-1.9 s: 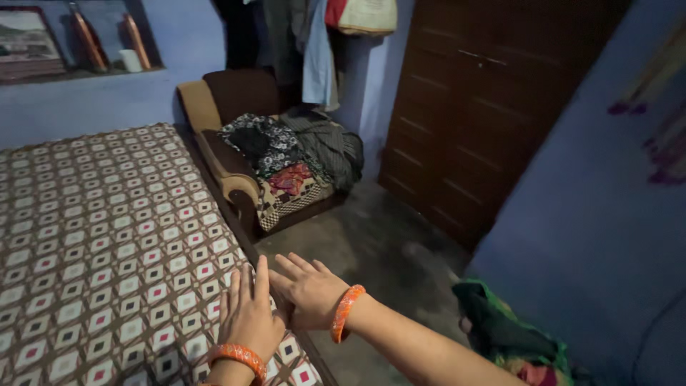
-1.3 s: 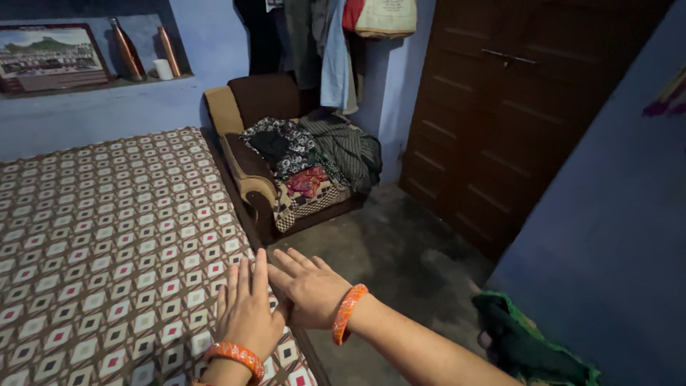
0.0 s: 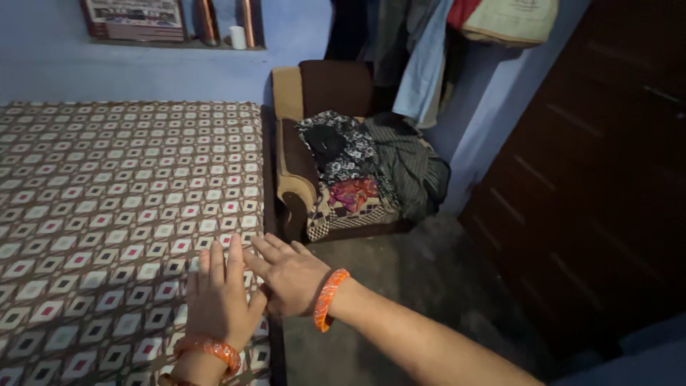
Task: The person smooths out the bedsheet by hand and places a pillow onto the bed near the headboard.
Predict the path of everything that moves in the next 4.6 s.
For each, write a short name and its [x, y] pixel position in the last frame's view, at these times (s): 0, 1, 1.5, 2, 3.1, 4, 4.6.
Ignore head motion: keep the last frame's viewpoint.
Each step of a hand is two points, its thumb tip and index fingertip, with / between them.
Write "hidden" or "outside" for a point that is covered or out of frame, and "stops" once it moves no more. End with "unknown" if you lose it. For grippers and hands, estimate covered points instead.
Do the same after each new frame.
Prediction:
left hand: [257, 291]/[234, 233] [304, 223]/[266, 187] [277, 174]/[242, 139] [255, 150]/[224, 120] [257, 107]/[224, 82] [215, 85]/[182, 62] [172, 88]/[131, 67]
right hand: [269, 307]/[242, 247] [305, 241]/[280, 199] [276, 192]/[253, 149] [257, 160]/[232, 126] [258, 113]/[233, 87] [218, 94]/[194, 68] [176, 97]/[143, 69]

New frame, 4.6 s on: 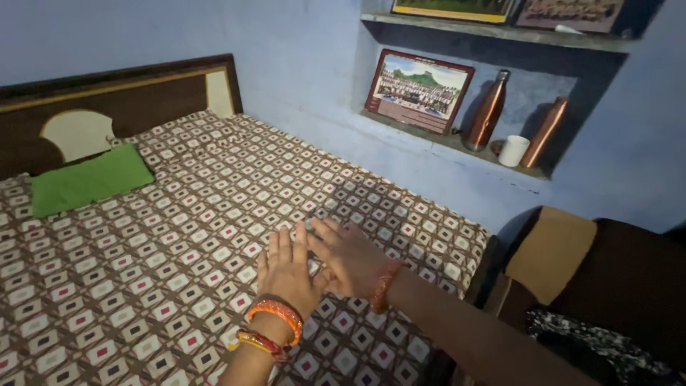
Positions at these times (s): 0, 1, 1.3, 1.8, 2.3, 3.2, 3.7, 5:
patterned bedsheet: [204, 241] [204, 241] [204, 241] [204, 241] [204, 241] [204, 241] [363, 199] [367, 198]
left hand: [329, 272]/[296, 222] [344, 223]/[318, 189] [359, 207]/[332, 179] [389, 196]/[367, 172] [420, 196]/[407, 173] [415, 208]/[407, 194] [404, 199]/[398, 188] [396, 195]/[396, 192]
right hand: [327, 288]/[308, 232] [346, 234]/[327, 198] [360, 218]/[341, 185] [384, 203]/[372, 175] [420, 198]/[410, 176] [414, 213]/[411, 197] [406, 205]/[407, 192] [402, 198]/[411, 192]

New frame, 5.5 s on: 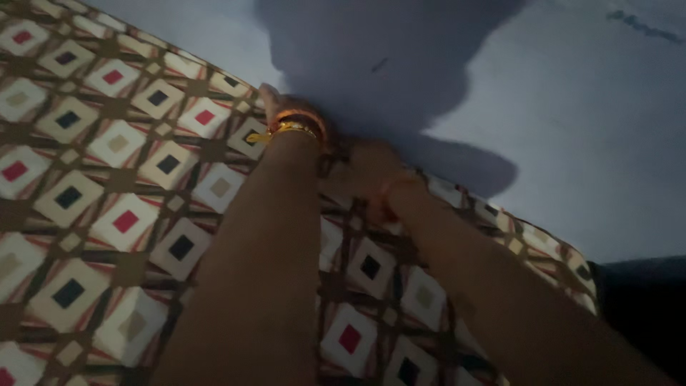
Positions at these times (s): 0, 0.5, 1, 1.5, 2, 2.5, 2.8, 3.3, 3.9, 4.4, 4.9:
patterned bedsheet: [171, 220] [215, 210] [244, 216] [278, 223] [334, 240] [352, 261] [383, 276] [434, 308] [437, 312] [439, 330] [373, 342]
left hand: [323, 151]/[305, 130] [336, 153]/[332, 133] [344, 175]/[339, 127] [423, 171]/[405, 164] [454, 197]/[440, 181] [496, 206]/[456, 186] [489, 214]/[473, 198] [522, 217]/[484, 197] [542, 234]/[508, 208] [545, 240]/[510, 216] [493, 243]/[458, 194]
right hand: [318, 187]/[342, 156] [328, 192]/[345, 124] [370, 205]/[410, 163] [413, 217]/[443, 185] [448, 237]/[470, 195] [495, 243]/[517, 215] [510, 247]/[523, 213] [534, 244]/[545, 235] [539, 242]/[556, 253] [533, 242]/[527, 236] [535, 243]/[533, 231]

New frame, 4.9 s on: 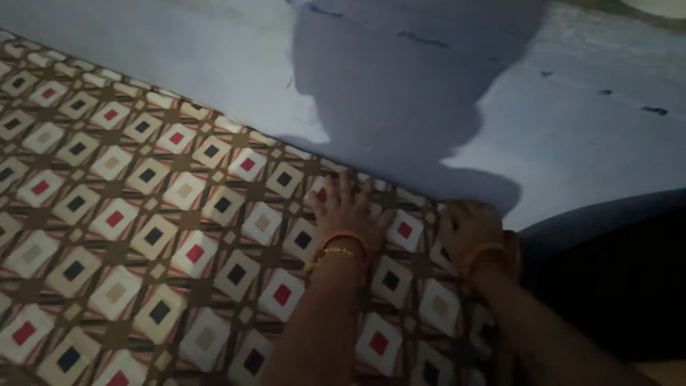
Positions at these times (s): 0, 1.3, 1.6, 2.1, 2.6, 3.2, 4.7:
patterned bedsheet: [204, 236] [198, 234] [196, 235] [220, 218] [241, 195] [221, 219] [203, 201]
left hand: [392, 211]/[369, 176] [382, 208]/[369, 174] [355, 223]/[342, 186] [339, 222]/[320, 188] [342, 225]/[321, 190] [317, 237]/[310, 198] [196, 161]/[196, 127]
right hand: [443, 213]/[448, 204] [380, 214]/[373, 195] [356, 223]/[355, 195] [339, 218]/[354, 184] [339, 218]/[354, 185] [326, 250]/[345, 214] [172, 178]/[208, 151]

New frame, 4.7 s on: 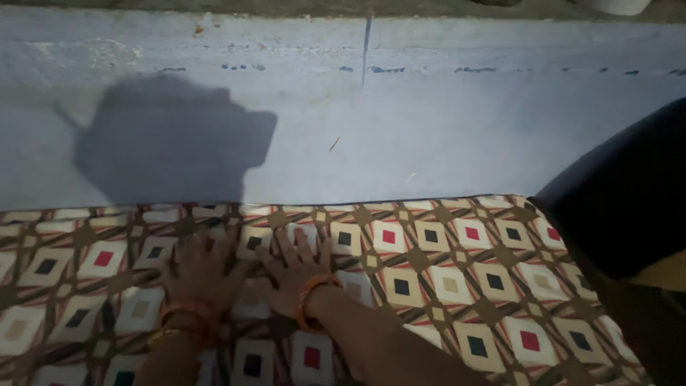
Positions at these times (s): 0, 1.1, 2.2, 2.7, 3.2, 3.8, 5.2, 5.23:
patterned bedsheet: [279, 300] [250, 277] [202, 303] [209, 298] [199, 289] [175, 296] [169, 290] [170, 289]
left hand: [249, 262]/[227, 227] [227, 207]/[209, 204] [181, 207]/[163, 208] [160, 217]/[146, 208] [131, 213]/[95, 209] [112, 204]/[98, 202] [61, 207]/[44, 213] [55, 206]/[43, 214]
right hand: [249, 289]/[260, 245] [229, 262]/[229, 203] [197, 276]/[217, 206] [181, 251]/[215, 206] [181, 254]/[217, 206] [112, 275]/[127, 211] [79, 277]/[110, 213] [76, 277]/[110, 212]

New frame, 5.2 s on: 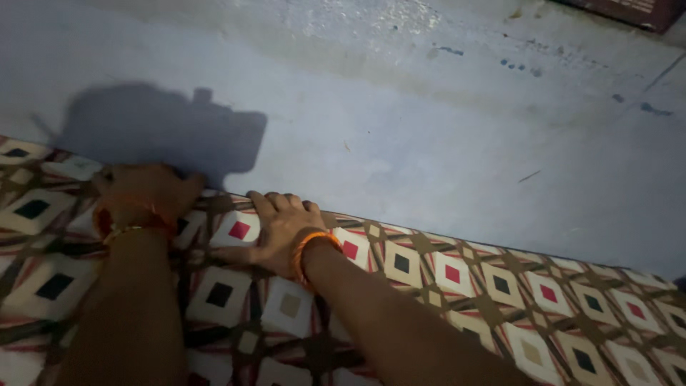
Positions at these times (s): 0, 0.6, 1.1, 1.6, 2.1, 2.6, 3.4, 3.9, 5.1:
patterned bedsheet: [289, 300] [295, 304] [287, 306] [324, 310] [349, 324] [411, 327] [437, 337] [466, 342] [498, 351]
left hand: [194, 173]/[168, 178] [160, 165]/[128, 175] [237, 202]/[196, 168] [243, 175]/[195, 158] [311, 238]/[285, 205] [323, 236]/[284, 200] [424, 252]/[399, 225] [439, 252]/[403, 222] [451, 265]/[415, 224]
right hand: [222, 259]/[255, 194] [222, 256]/[258, 191] [242, 251]/[266, 190] [278, 287]/[317, 219] [305, 295]/[321, 226] [440, 288]/[449, 239] [442, 294]/[449, 242] [508, 304]/[505, 253] [527, 307]/[518, 256]

